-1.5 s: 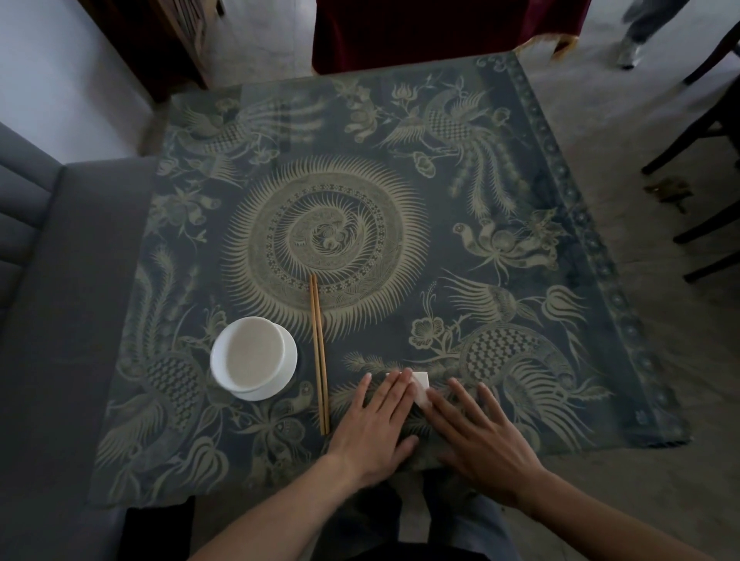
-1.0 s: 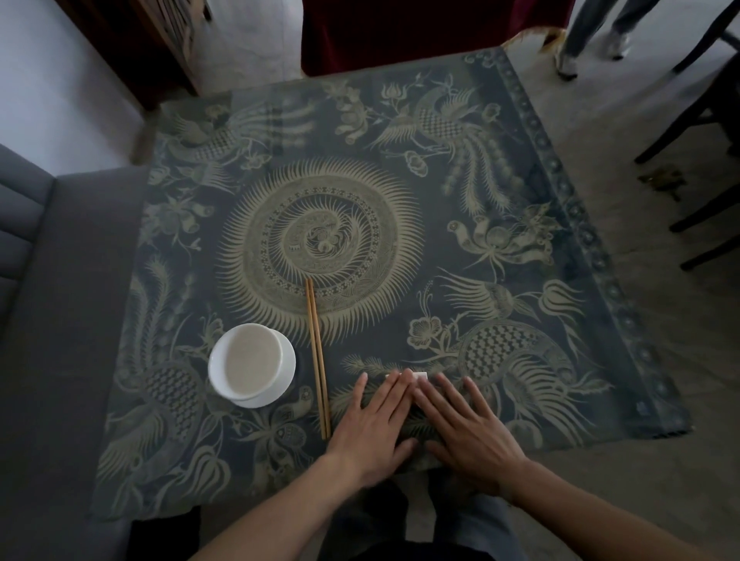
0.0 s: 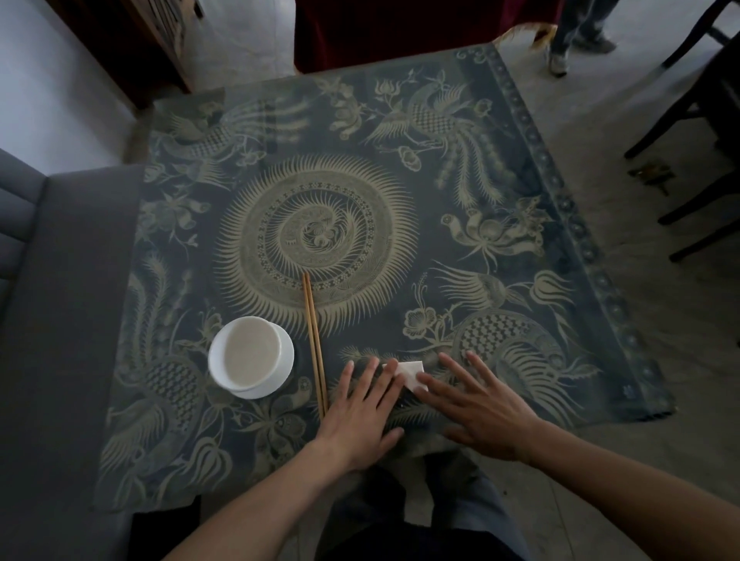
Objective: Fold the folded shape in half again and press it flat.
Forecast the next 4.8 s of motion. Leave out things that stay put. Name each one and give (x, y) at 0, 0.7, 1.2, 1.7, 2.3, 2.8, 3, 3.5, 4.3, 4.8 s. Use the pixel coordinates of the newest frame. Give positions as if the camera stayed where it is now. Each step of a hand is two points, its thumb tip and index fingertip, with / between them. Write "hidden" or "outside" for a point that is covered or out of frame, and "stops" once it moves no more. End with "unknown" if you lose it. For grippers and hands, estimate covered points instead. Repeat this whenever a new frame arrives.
folded white paper napkin: (410, 374) (410, 374) (410, 374) (410, 374) (410, 374) (409, 376) (408, 379) (387, 358) (353, 337) (351, 332)
left hand: (399, 426)/(397, 370) (400, 425)/(399, 370) (400, 426)/(400, 370) (397, 426)/(398, 371) (394, 422)/(395, 370) (392, 425)/(395, 371) (392, 426)/(396, 371) (383, 354)/(372, 346) (348, 329)/(345, 334) (345, 324)/(337, 329)
right hand: (448, 435)/(424, 388) (438, 437)/(419, 387) (442, 428)/(425, 393) (425, 428)/(413, 377) (425, 426)/(411, 376) (410, 383)/(405, 354) (407, 372)/(407, 356) (390, 358)/(396, 353) (362, 330)/(361, 328) (360, 325)/(364, 319)

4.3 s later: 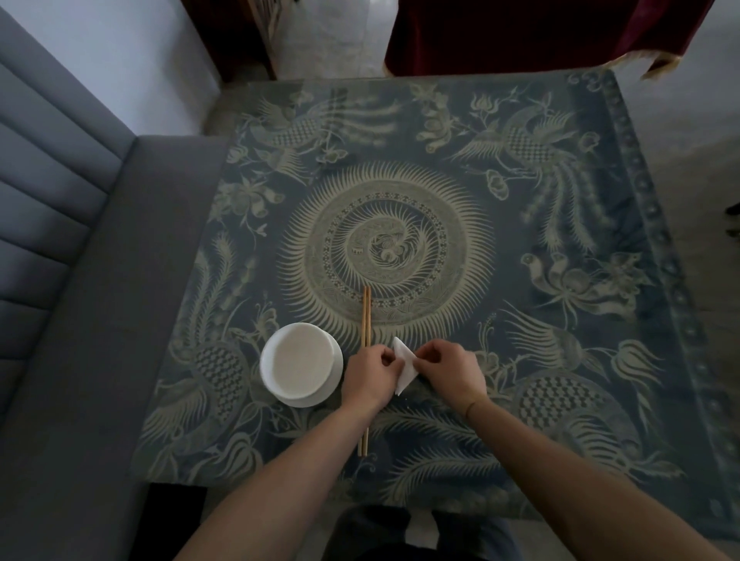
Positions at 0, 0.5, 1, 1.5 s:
left hand: (402, 357)/(397, 360) (400, 351)/(391, 354) (399, 370)/(397, 336) (403, 378)/(397, 333)
right hand: (417, 361)/(416, 360) (415, 355)/(420, 350) (420, 373)/(410, 337) (413, 378)/(411, 333)

